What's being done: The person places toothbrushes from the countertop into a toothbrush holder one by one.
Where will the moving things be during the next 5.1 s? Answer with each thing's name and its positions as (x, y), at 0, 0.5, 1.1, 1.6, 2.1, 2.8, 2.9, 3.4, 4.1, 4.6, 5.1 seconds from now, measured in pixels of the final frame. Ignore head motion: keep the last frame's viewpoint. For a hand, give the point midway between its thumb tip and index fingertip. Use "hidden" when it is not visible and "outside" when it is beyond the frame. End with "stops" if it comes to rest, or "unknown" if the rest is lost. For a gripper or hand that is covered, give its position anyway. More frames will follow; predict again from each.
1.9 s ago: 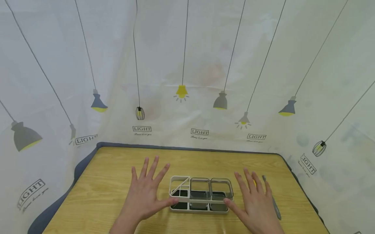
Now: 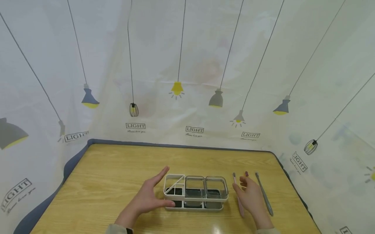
pink toothbrush: (238, 194) (238, 196) (235, 194) (237, 192) (243, 187) (227, 173) (222, 172) (198, 167) (182, 175) (179, 182) (178, 186)
right hand: (235, 177) (233, 176) (233, 178) (235, 175) (239, 168) (224, 157) (220, 157) (200, 156) (185, 164) (179, 172) (178, 176)

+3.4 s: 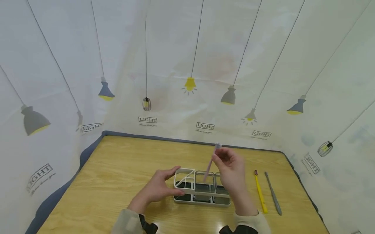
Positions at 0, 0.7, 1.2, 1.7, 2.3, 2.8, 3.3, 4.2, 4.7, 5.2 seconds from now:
pink toothbrush: (210, 163) (194, 169) (189, 177) (188, 180) stops
yellow toothbrush: (260, 192) (260, 192) (260, 192) (260, 192) (260, 192) (260, 192) (267, 191) (261, 184) (262, 174) (253, 161)
right hand: (212, 153) (196, 159) (190, 167) (188, 170) (221, 165) (253, 170) (256, 177) (255, 174) (255, 160) (248, 148)

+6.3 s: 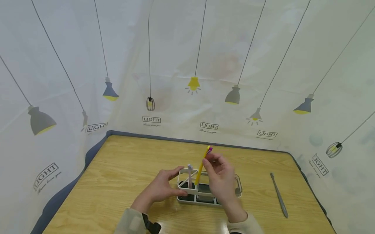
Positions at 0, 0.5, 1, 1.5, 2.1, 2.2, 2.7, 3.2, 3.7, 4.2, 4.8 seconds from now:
yellow toothbrush: (202, 167) (195, 176) (192, 182) (194, 181) stops
right hand: (203, 157) (195, 169) (192, 173) (195, 174) (223, 169) (230, 167) (257, 161) (272, 169) (273, 177) (269, 177) (269, 175)

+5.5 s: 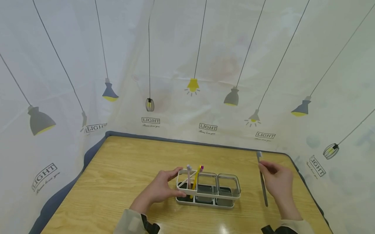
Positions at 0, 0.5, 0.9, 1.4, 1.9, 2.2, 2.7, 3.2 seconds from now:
gray toothbrush: (262, 179) (246, 173) (227, 169) (204, 168) (194, 170) (193, 175) (193, 181) (195, 184)
right hand: (256, 161) (243, 156) (227, 155) (207, 156) (198, 160) (195, 166) (194, 173) (194, 177)

